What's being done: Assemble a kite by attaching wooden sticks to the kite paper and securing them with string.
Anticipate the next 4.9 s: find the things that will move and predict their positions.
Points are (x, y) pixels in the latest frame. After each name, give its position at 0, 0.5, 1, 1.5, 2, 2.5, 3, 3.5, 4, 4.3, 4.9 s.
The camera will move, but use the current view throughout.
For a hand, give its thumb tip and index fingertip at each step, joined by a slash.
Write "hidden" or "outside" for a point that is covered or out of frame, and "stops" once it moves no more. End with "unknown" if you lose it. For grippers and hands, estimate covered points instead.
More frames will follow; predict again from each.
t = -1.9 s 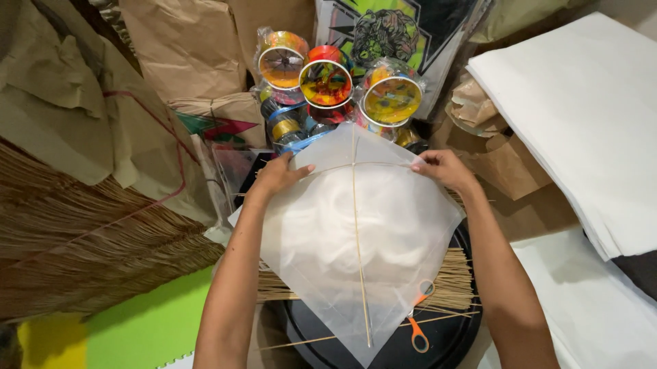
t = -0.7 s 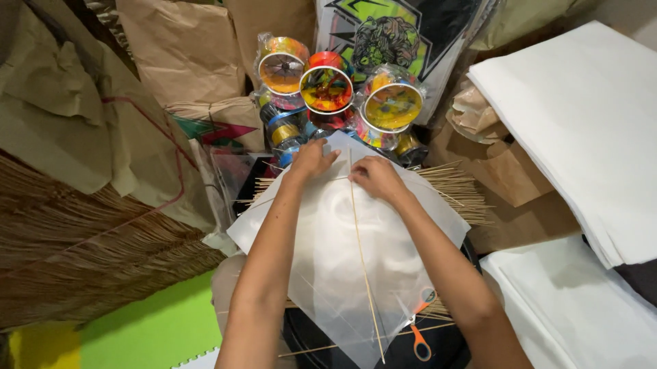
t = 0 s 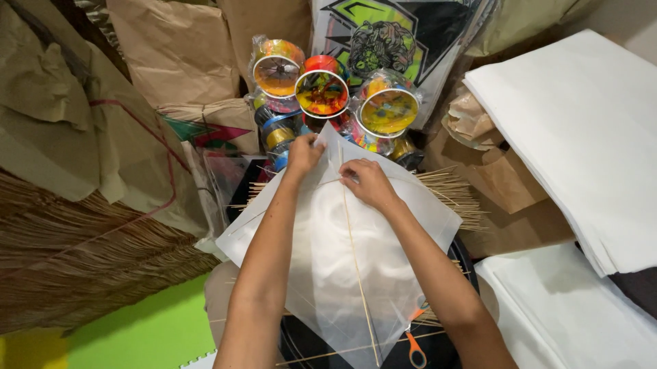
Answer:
left hand: (325, 143)/(323, 139) (321, 138)/(320, 137) (323, 139)/(322, 136) (324, 135)/(325, 133) (325, 134)/(326, 132) (327, 134)/(326, 130) (325, 156)/(319, 139) (325, 156)/(320, 134) (307, 180)/(294, 158) (288, 200)/(284, 197) (281, 206)/(282, 194)
right hand: (343, 181)/(339, 173) (344, 181)/(341, 173) (346, 182)/(342, 175) (344, 183)/(340, 176) (341, 184)/(337, 179) (344, 184)/(338, 179) (398, 165)/(397, 159) (402, 178)/(398, 180) (408, 189)/(405, 191) (411, 196)/(411, 195) (412, 192)/(411, 190)

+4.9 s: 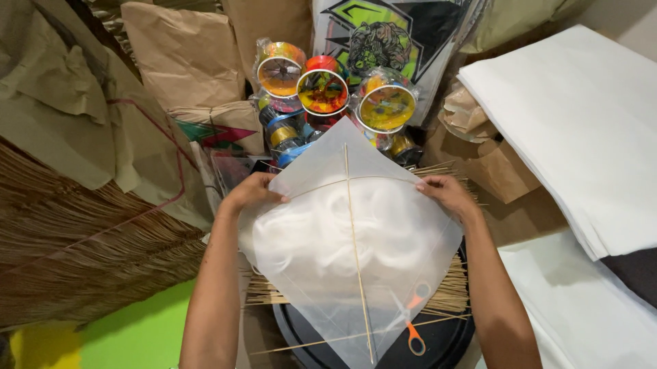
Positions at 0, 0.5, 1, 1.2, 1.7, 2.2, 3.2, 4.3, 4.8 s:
translucent white diamond kite sheet: (353, 236) (353, 236) (350, 234) (351, 231) (352, 224) (351, 216) (349, 219) stops
wooden cross-stick kite frame: (354, 237) (354, 237) (351, 235) (352, 231) (354, 223) stops
left hand: (288, 202)/(289, 190) (282, 207)/(285, 190) (280, 204)/(281, 188) (280, 201)/(279, 188) (280, 191)/(279, 180) (278, 182)/(274, 171) (286, 181)/(275, 146) (349, 221)/(332, 187) (350, 207)/(332, 182)
right hand: (415, 188)/(415, 186) (417, 187)/(417, 182) (425, 196)/(422, 183) (424, 192)/(424, 180) (423, 184)/(424, 174) (424, 176)/(425, 168) (431, 168)/(433, 160) (349, 256)/(348, 226) (352, 258)/(350, 228)

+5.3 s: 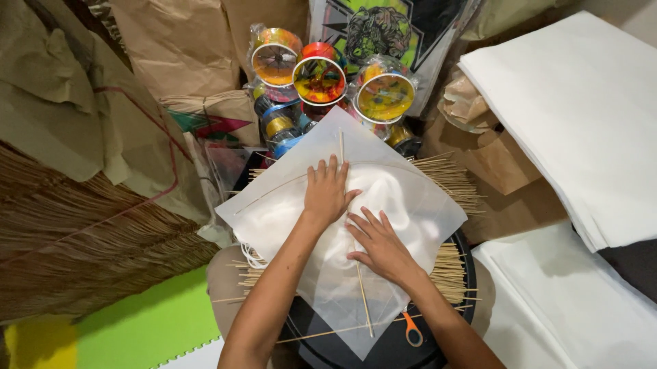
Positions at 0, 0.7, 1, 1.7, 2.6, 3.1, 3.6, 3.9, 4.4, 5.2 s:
left hand: (360, 190)/(345, 163) (365, 189)/(343, 166) (365, 186)/(343, 166) (362, 175)/(345, 151) (354, 179)/(344, 154) stops
right hand: (346, 257)/(344, 225) (347, 261)/(345, 230) (348, 261)/(346, 230) (349, 264)/(350, 233) (359, 296)/(356, 269) (361, 298)/(360, 278) (368, 317)/(363, 287) (368, 318)/(362, 284) (368, 316)/(361, 285) (366, 310)/(359, 282)

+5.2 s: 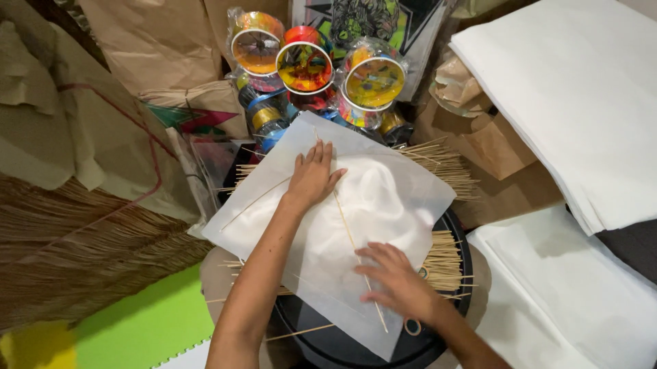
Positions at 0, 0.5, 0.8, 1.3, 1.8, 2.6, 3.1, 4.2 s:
translucent white diamond kite sheet: (336, 223) (338, 224) (337, 224) (334, 223) (331, 218) (332, 207) (332, 207) (341, 221)
wooden cross-stick kite frame: (344, 220) (350, 226) (348, 224) (346, 223) (343, 216) (340, 206) (340, 207) (348, 220)
right hand: (362, 300)/(354, 272) (327, 132)/(330, 112) (314, 128)/(319, 118) (317, 123)/(323, 120) (320, 112)/(321, 109) (317, 108)/(315, 99) (315, 110)/(310, 86) (329, 147)/(326, 144)

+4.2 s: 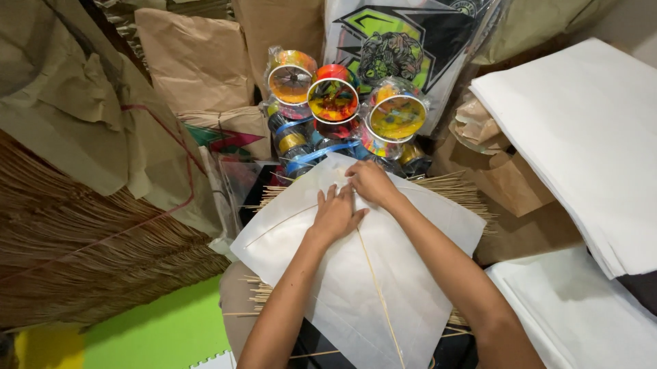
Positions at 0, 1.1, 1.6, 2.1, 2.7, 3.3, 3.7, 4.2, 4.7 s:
translucent white diamond kite sheet: (359, 253) (355, 254) (353, 254) (352, 254) (350, 253) (349, 254) (350, 253) (347, 251) (349, 241)
left hand: (365, 211)/(349, 185) (354, 210)/(351, 186) (360, 214)/(353, 192) (359, 215)/(352, 193) (359, 216)/(352, 194) (359, 216)/(352, 195) (358, 216)/(352, 195) (360, 218)/(354, 194) (349, 223)/(342, 202)
right hand: (351, 180)/(348, 176) (355, 229)/(357, 206) (378, 215)/(394, 193) (396, 204)/(407, 186) (428, 196)/(426, 194) (429, 200)/(428, 194) (432, 203)/(429, 197) (421, 197)/(423, 180) (362, 191)/(358, 181)

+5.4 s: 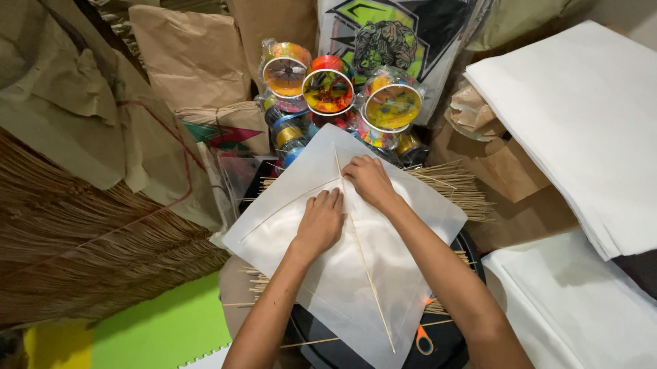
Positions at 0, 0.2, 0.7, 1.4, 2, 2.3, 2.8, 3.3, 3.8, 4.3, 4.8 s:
wooden cross-stick kite frame: (357, 237) (356, 237) (356, 226) (371, 218) (370, 215) (374, 214) (375, 212) (398, 216) (385, 221) (364, 206) (356, 213)
left hand: (343, 214)/(342, 195) (344, 215)/(341, 196) (344, 215)/(340, 196) (345, 217)/(343, 196) (351, 263)/(359, 235) (349, 266)/(358, 235) (353, 272)/(367, 250) (350, 269)/(367, 251) (348, 265)/(373, 247) (362, 281)/(352, 276) (362, 286)/(355, 284)
right hand: (344, 176)/(343, 176) (344, 175)/(343, 176) (350, 166)/(347, 167) (377, 157)/(372, 159) (376, 156)/(373, 157) (382, 150)/(377, 153) (386, 144)/(382, 147) (432, 142)/(428, 147) (419, 143)/(411, 146) (377, 134)/(373, 133) (362, 156)/(359, 156)

